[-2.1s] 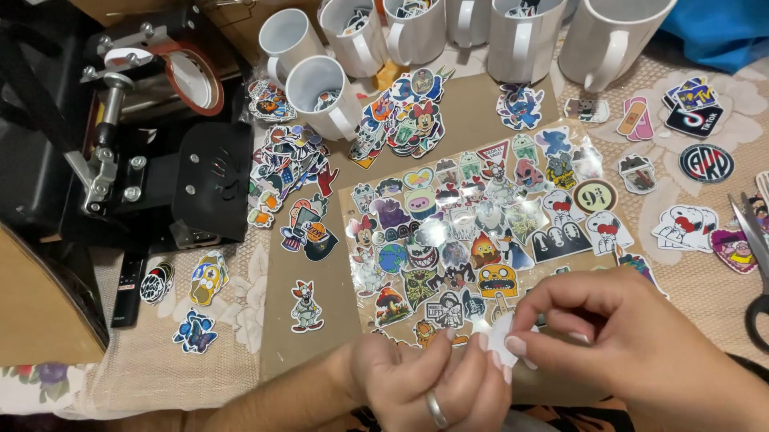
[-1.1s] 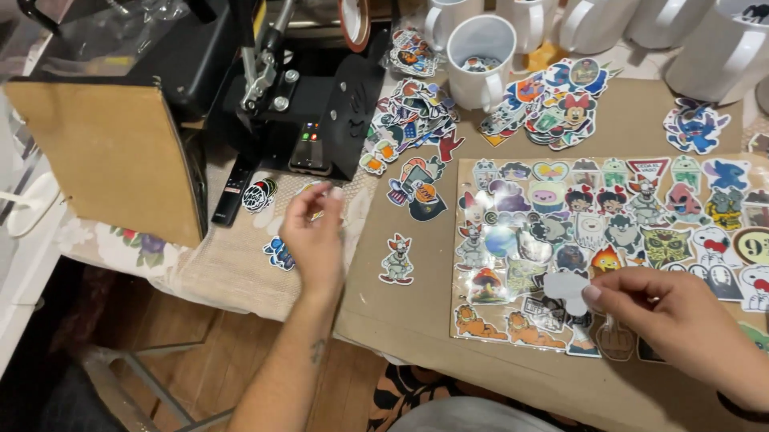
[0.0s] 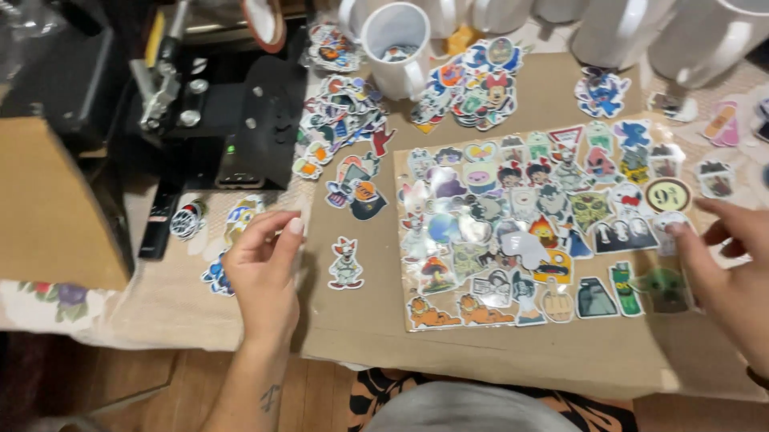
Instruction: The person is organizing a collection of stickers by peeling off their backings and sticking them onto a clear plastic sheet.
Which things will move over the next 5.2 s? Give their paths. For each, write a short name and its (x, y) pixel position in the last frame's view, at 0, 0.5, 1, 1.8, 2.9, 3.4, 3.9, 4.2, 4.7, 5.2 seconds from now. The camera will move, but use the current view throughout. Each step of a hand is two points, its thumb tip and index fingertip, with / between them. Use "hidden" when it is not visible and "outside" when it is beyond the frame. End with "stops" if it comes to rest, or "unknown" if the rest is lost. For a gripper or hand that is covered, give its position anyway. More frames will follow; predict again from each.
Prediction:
black-handled scissors: hidden outside outside (618, 385) (612, 350) (602, 359) outside outside outside outside
small strip of clear tape: hidden hidden hidden (559, 305) (540, 292) (547, 304) (539, 274) (534, 257) (525, 229) (511, 232)
left hand: (300, 222)/(298, 216) (455, 241)/(456, 237) (506, 270)/(512, 268) (549, 311)/(551, 311) (529, 296)/(511, 226) (532, 301)/(523, 242) (519, 281)/(499, 217) (506, 236)/(497, 185) (510, 244)/(511, 238) (500, 248)/(502, 241)
right hand: (681, 231)/(695, 204) outside (750, 382)/(766, 316) outside/(592, 377) (661, 368)/(630, 326) (608, 393)/(595, 334) outside (704, 183)/(719, 171) (540, 237)/(530, 239) (534, 239)/(528, 227)

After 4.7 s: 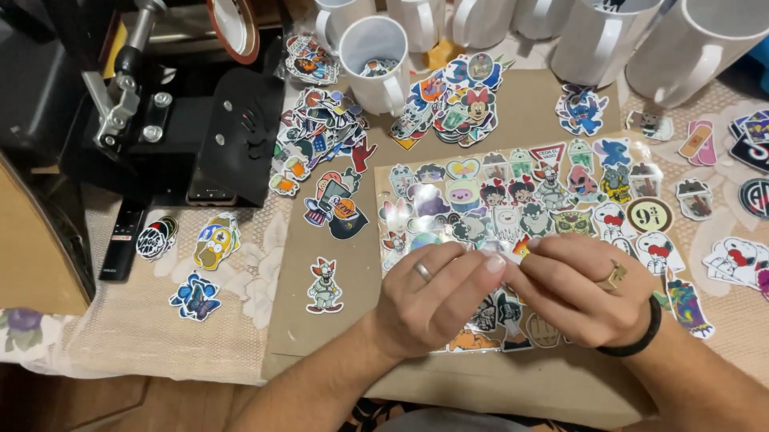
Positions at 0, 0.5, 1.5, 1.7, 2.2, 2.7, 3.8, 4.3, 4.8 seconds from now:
sushi and chopsticks sticker: outside outside outside outside outside (653, 358) (454, 299) (464, 300) (467, 290)
small strip of clear tape: (507, 256) (492, 259) hidden hidden hidden hidden hidden (505, 350) (500, 333)
left hand: (492, 270)/(492, 267) (481, 274)/(483, 270) (380, 211)/(352, 184) (364, 207)/(333, 181) (379, 216)/(355, 192) (431, 251)/(407, 197) (461, 274)/(449, 235) outside/(481, 388) (424, 422)/(483, 349)
right hand: (522, 264)/(512, 265) (516, 267)/(509, 254) (574, 233)/(570, 232) outside outside outside/(660, 410) (537, 322)/(522, 319) (516, 338)/(522, 353) (506, 330)/(514, 348)

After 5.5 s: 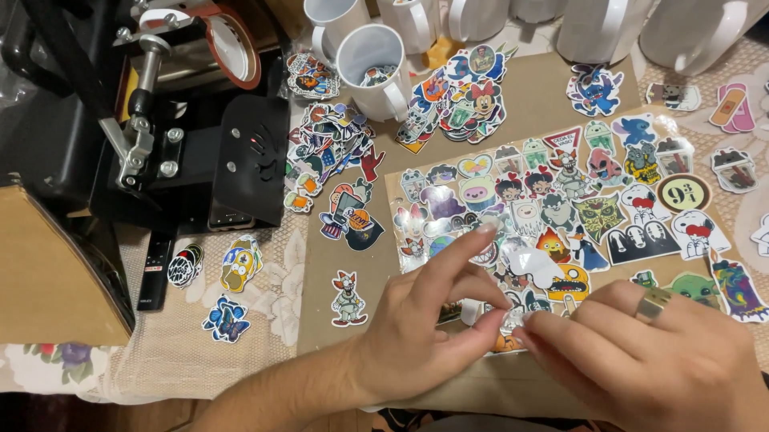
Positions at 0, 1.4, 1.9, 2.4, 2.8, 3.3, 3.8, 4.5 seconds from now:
sushi and chopsticks sticker: (472, 312) (456, 300) (453, 295) (450, 287) (451, 268) (455, 281) (449, 282) (459, 291)
left hand: (503, 311)/(485, 233) (404, 242)/(386, 201) (414, 242)/(394, 195) (416, 243)/(391, 192) (444, 273)/(429, 212) (440, 282)/(443, 232) (439, 285)/(445, 231) (453, 287)/(453, 235)
right hand: (526, 324)/(542, 317) (493, 294)/(453, 272) (479, 285)/(447, 248) (475, 292)/(456, 225) (485, 294)/(497, 241) (474, 303)/(485, 281) (481, 294)/(473, 281) (498, 303)/(483, 287)

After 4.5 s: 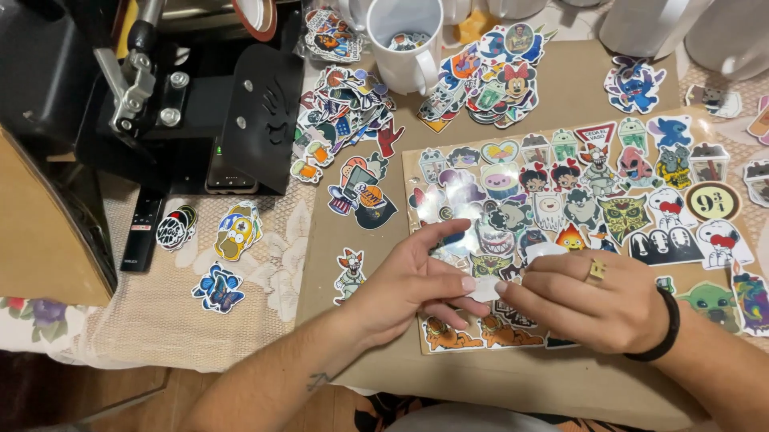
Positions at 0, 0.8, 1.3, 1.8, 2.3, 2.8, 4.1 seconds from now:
sushi and chopsticks sticker: (484, 288) (679, 275) (691, 278) (725, 276) (731, 268) (701, 270) hidden
left hand: (471, 282)/(469, 228) (425, 225)/(439, 205) (473, 273)/(461, 205) (732, 291)/(712, 203) (693, 265)/(762, 172) (655, 305)/(726, 228) (663, 309)/(738, 257)
right hand: (524, 304)/(507, 285) (719, 276)/(711, 265) (729, 287)/(728, 269) (713, 303)/(716, 290) (737, 273)/(739, 262) (710, 276)/(713, 264) (721, 300)/(720, 284)

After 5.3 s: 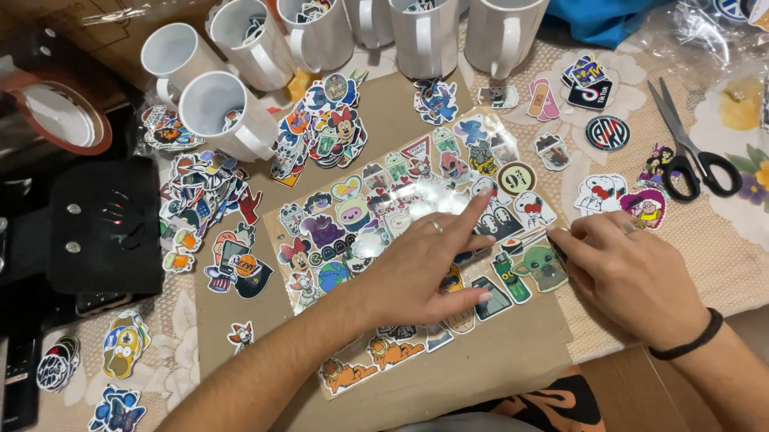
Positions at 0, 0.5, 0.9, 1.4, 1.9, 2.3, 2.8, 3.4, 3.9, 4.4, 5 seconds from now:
left hand: (489, 297)/(485, 196) (518, 292)/(529, 213) (412, 306)/(449, 279) (374, 348)/(385, 307) (358, 353)/(360, 315) (332, 318)/(326, 313) (330, 388)/(356, 414) (351, 399)/(357, 374) (370, 367)/(353, 277) (369, 370)/(357, 275) (312, 312)/(360, 301)
right hand: (566, 257)/(555, 234) (572, 246)/(557, 227) (499, 261)/(483, 245) (414, 299)/(397, 268) (381, 317)/(366, 306) (428, 293)/(412, 295) (428, 318)/(415, 337) (408, 354)/(389, 344) (415, 358)/(385, 350) (412, 354)/(385, 346) (427, 320)/(409, 302)

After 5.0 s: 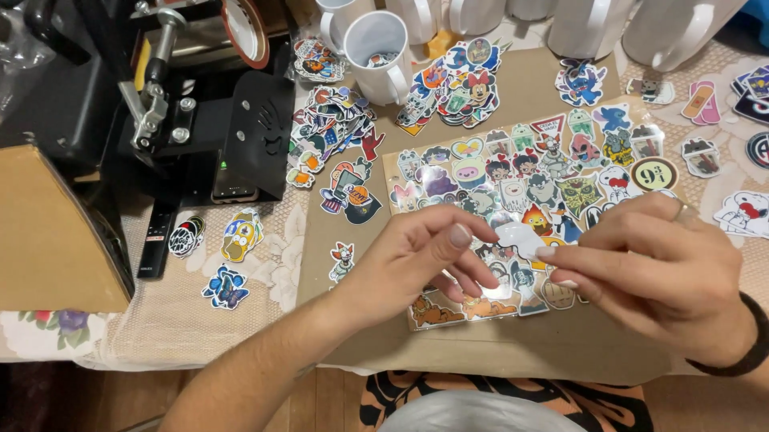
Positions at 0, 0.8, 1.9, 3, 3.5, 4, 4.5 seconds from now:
small rounded sticker with white back: (520, 239) (517, 234) (586, 248) (585, 236) (582, 245) hidden hidden
left hand: (466, 232)/(492, 244) (441, 226)/(446, 232) (568, 251)/(569, 250) (552, 267)/(552, 259) (567, 288)/(563, 269) (575, 324)/(591, 261) (575, 333)/(604, 261)
right hand: (564, 273)/(547, 254) (508, 291)/(518, 239) (605, 254)/(604, 231) (591, 237)/(588, 230) (588, 243)/(580, 234) (687, 220)/(692, 216) (702, 257)/(701, 254)

